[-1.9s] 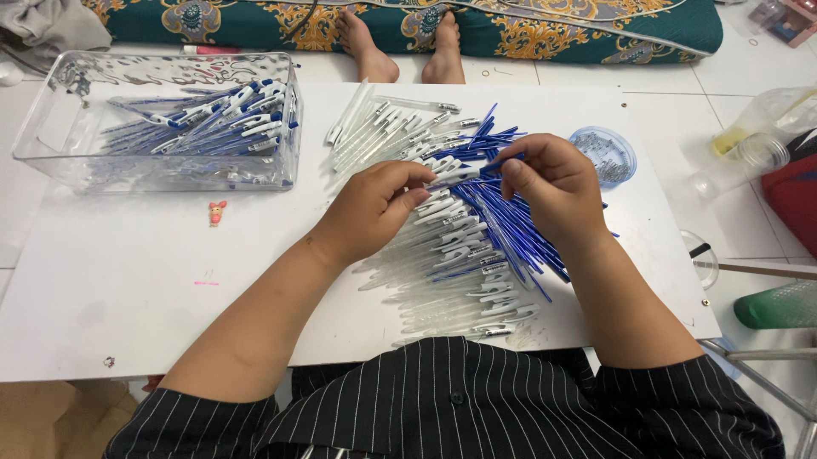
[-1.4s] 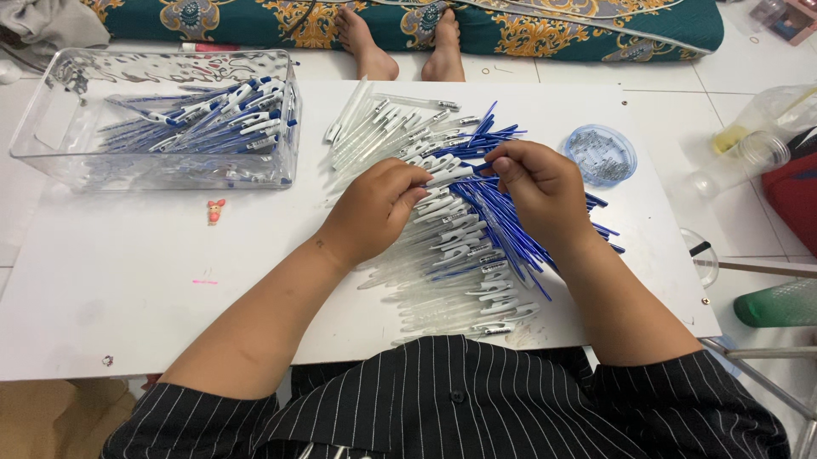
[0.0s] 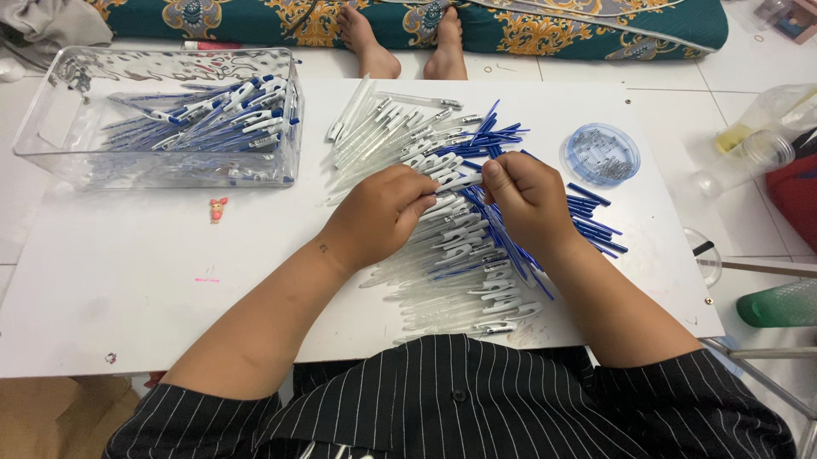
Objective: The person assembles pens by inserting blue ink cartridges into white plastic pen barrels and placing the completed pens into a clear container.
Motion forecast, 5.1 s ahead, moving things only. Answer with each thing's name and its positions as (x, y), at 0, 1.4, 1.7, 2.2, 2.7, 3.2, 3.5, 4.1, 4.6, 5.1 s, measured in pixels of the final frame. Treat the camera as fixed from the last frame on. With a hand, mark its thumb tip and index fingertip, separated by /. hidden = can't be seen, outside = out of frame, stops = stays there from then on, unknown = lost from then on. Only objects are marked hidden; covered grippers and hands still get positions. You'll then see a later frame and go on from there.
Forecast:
clear pen with white clip: (437, 187) (267, 141) stops
clear pen with white clip: hidden hidden (399, 166) (405, 163) (409, 163) (434, 169) (434, 169) (435, 178) (420, 161) (413, 157)
left hand: (434, 196)/(440, 191) (394, 194)/(380, 188) (382, 188)/(392, 173) (364, 181)/(385, 174) (367, 182)/(392, 172) (400, 176)/(409, 174) (399, 179)/(410, 177) (408, 185)/(414, 179) (396, 174)/(398, 166) (386, 171)/(388, 163)
right hand: (491, 157)/(479, 186) (612, 142)/(603, 142) (606, 154)/(594, 147) (592, 144)/(597, 146) (597, 122)/(603, 137) (498, 151)/(501, 147) (499, 155)/(501, 153) (496, 149)/(484, 157) (508, 179)/(504, 171) (540, 143)/(532, 137)

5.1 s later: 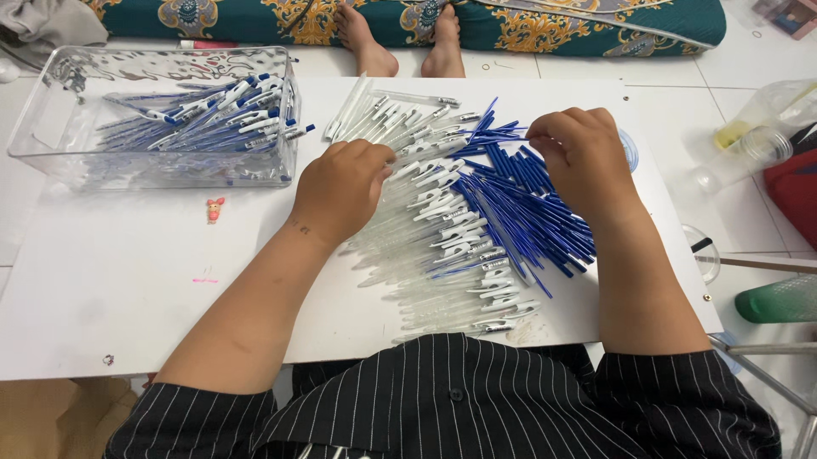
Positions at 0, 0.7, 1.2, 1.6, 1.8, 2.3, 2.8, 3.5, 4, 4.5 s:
clear pen with white clip: (411, 156) (419, 159) (409, 148) (416, 151) (420, 152) (425, 159) (433, 166) (435, 163) (435, 164) (293, 44)
thin blue ink cartridge: (492, 140) (447, 151) hidden hidden hidden hidden hidden hidden hidden hidden
short blue pen plunger: hidden hidden hidden (524, 117) (496, 136) (491, 153) (489, 162) (493, 156) (494, 158) hidden
left hand: (384, 170)/(386, 161) (396, 173)/(399, 165) (375, 160)/(385, 154) (382, 158)/(393, 154) (379, 160)/(396, 155) (377, 162)/(397, 159) (390, 177)/(409, 177) (387, 169)/(413, 168) (387, 174)/(417, 167) (244, 90)/(260, 71)
right hand: (539, 140)/(531, 135) (498, 155)/(504, 98) (553, 165)/(551, 154) (540, 133)/(537, 124) (520, 142)/(515, 134) (508, 148)/(500, 143) (494, 159)/(487, 157) (504, 153)/(495, 153) (501, 157)/(493, 151) (584, 108)/(578, 85)

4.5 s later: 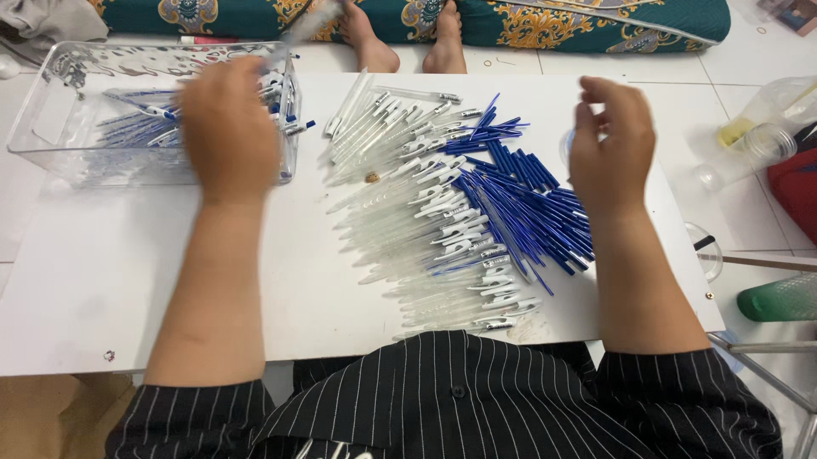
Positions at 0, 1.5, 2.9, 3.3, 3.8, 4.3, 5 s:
clear pen with white clip: hidden (404, 183) (425, 190) (426, 196) (388, 138) (396, 155) (407, 168)
left hand: (245, 85)/(260, 65) (393, 191)/(394, 186) (419, 191)/(425, 181) (423, 193)/(424, 188) (390, 148)/(389, 135) (398, 168)/(400, 148) (408, 180)/(418, 156)
right hand: (587, 104)/(581, 80) (593, 153)/(590, 150) (475, 187)/(466, 181) (469, 189)/(461, 182) (513, 158)/(510, 145) (498, 188)/(494, 178) (480, 172)/(475, 169)

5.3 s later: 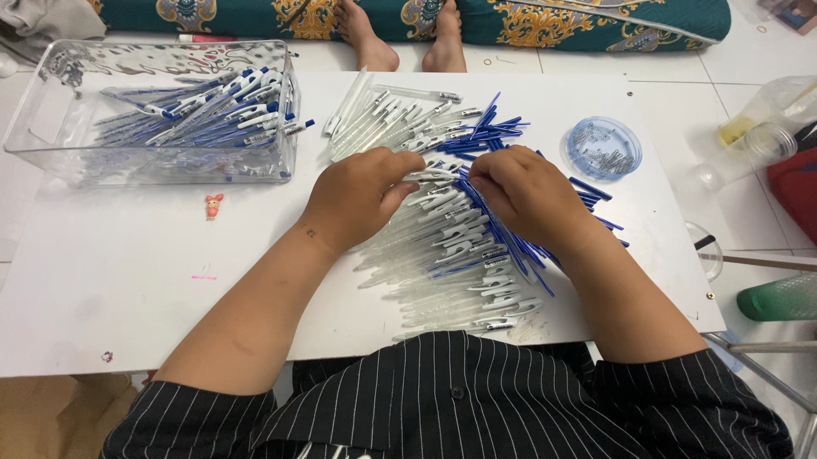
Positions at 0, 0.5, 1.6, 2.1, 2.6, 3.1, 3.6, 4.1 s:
clear pen with white clip: (411, 177) (420, 193) (398, 163) (409, 169) (413, 173) (411, 169) (425, 184) (424, 180)
thin blue ink cartridge: (470, 180) (428, 192) hidden hidden hidden hidden hidden hidden
short blue pen plunger: hidden hidden hidden (474, 160) (469, 173) (472, 165) (469, 185) (470, 174)
left hand: (411, 184)/(424, 162) (428, 201)/(433, 181) (403, 169)/(399, 152) (418, 175)/(419, 157) (425, 182)/(427, 159) (422, 177)/(422, 157) (431, 192)/(437, 171) (428, 188)/(433, 168)
right hand: (479, 176)/(472, 172) (452, 196)/(438, 161) (549, 169)/(549, 164) (495, 161)/(487, 154) (479, 174)/(475, 168) (490, 164)/(486, 158) (474, 181)/(469, 171) (479, 175)/(472, 168)

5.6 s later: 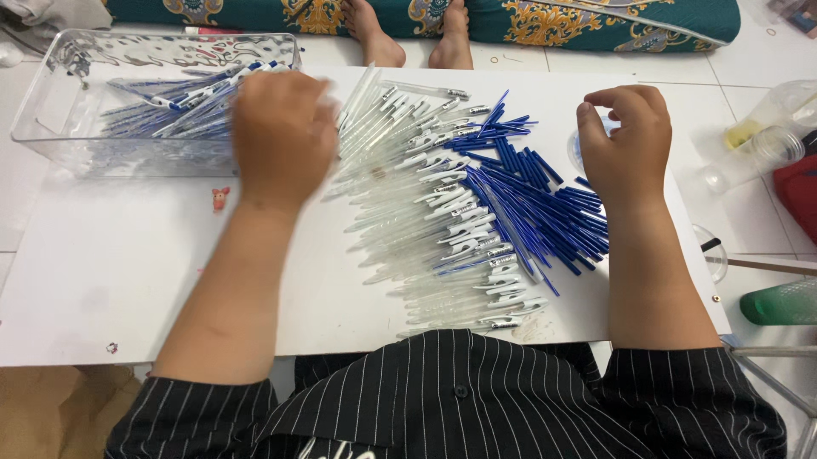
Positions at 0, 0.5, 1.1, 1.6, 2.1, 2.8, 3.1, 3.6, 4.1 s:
left hand: (326, 101)/(330, 82) (381, 185)/(387, 177) stops
right hand: (586, 107)/(584, 102) (595, 144)/(602, 134) (599, 147)/(596, 132) (594, 146)/(598, 146) (603, 133)/(605, 144) (604, 127)/(609, 139) (602, 127)/(608, 149) (611, 142)/(606, 140) (618, 143)/(608, 138)

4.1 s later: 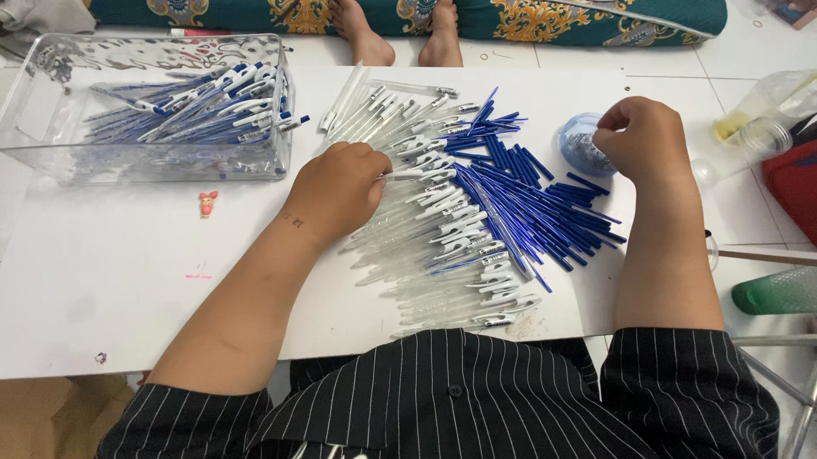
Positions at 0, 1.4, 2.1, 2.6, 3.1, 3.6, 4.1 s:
clear pen with white clip: (392, 176) (411, 175) (421, 183) (399, 157) (402, 162) (411, 169) (419, 191)
short blue pen plunger: hidden hidden hidden hidden hidden (468, 157) (459, 189)
left hand: (375, 182)/(383, 178) (402, 178)/(412, 165) (414, 186)/(426, 174) (394, 166)/(399, 154) (398, 172)/(403, 159) (405, 176)/(413, 162) (408, 192)/(419, 182)
right hand: (607, 137)/(597, 132) (481, 171)/(470, 160) (465, 176)/(457, 161) (498, 192)/(495, 180) (496, 188)/(496, 182) (484, 169)/(476, 161) (468, 183)/(459, 175)

